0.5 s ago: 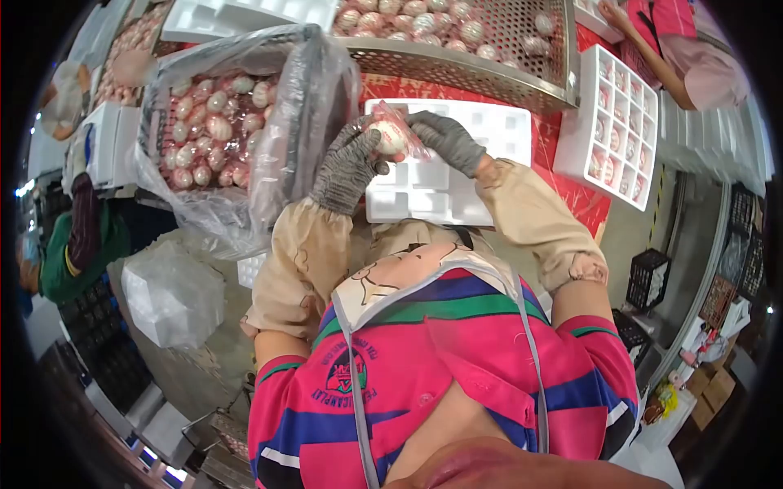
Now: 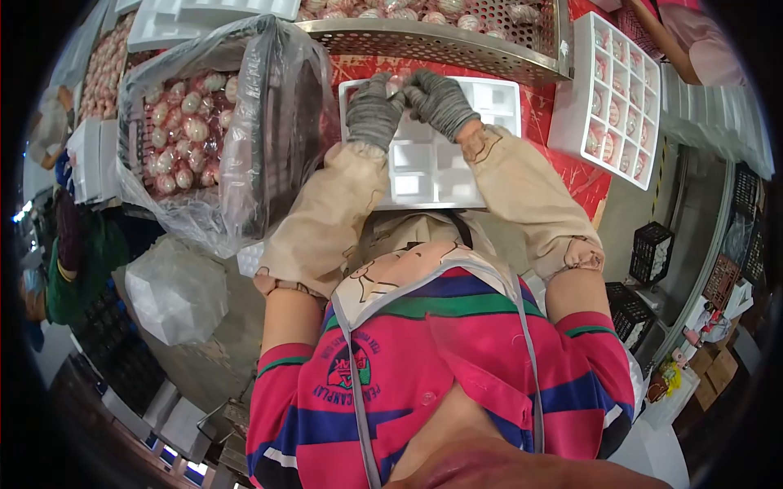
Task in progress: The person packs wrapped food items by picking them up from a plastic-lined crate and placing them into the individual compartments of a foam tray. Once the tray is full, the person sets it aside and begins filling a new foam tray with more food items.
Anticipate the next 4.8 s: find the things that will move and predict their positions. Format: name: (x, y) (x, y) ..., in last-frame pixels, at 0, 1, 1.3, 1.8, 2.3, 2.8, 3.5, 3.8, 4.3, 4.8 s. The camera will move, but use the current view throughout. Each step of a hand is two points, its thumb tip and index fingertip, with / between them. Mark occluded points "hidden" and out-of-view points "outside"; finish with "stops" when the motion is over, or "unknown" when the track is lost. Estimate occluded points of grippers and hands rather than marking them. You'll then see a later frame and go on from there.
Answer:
white foam compartment tray: (431, 143) (430, 145) (431, 142) (421, 143) (426, 144) (408, 139) (420, 153) (421, 153) (425, 149) (429, 148)
plastic-wrapped egg: (394, 86) (410, 95) (405, 94) (402, 99) (403, 98) (413, 92) (411, 109) (409, 108) stops
plastic-wrapped egg: hidden hidden hidden hidden (189, 104) (175, 107) (389, 159) (390, 158) stops
left hand: (404, 93)/(389, 78) (396, 105)/(390, 98) (401, 108)/(393, 92) (183, 146)/(174, 131) (193, 142)/(201, 111) (182, 108)/(165, 98) (391, 174)/(374, 141) (394, 174)/(376, 141) (397, 171)/(376, 140) (401, 178)/(383, 153)
right hand: (408, 94)/(408, 93) (409, 107)/(423, 87) (408, 102)/(407, 91) (417, 103)/(409, 96) (414, 108)/(403, 101) (417, 99)/(423, 92) (418, 111)/(422, 104) (425, 111)/(428, 105) (422, 139)/(416, 120) (398, 111)/(414, 104)

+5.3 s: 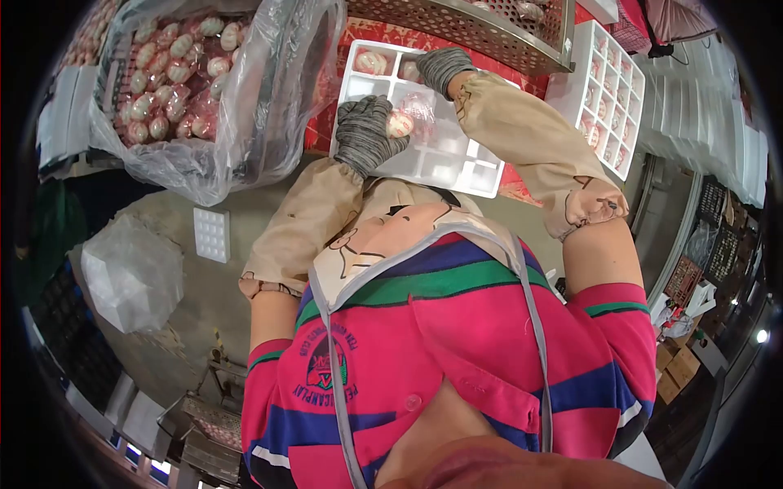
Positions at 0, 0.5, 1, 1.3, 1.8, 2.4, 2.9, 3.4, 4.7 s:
plastic-wrapped egg: (399, 123) (443, 105) (475, 79) (464, 73) (461, 72) (455, 67) stops
plastic-wrapped egg: hidden hidden hidden hidden hidden (177, 32) (245, 47) (437, 43) (502, 70)
left hand: (403, 142)/(388, 104) (446, 117)/(439, 90) (477, 84)/(469, 56) (463, 90)/(455, 68) (462, 75)/(448, 64) (182, 32)/(177, 20) (229, 64)/(228, 56) (422, 45)/(432, 12) (502, 91)/(501, 56)
right hand: (423, 75)/(429, 73) (470, 103)/(464, 96) (489, 70)/(479, 69) (477, 80)/(480, 69) (477, 82)/(477, 69) (449, 91)/(454, 67) (448, 94)/(454, 66) (459, 103)/(461, 83) (515, 75)/(509, 70)

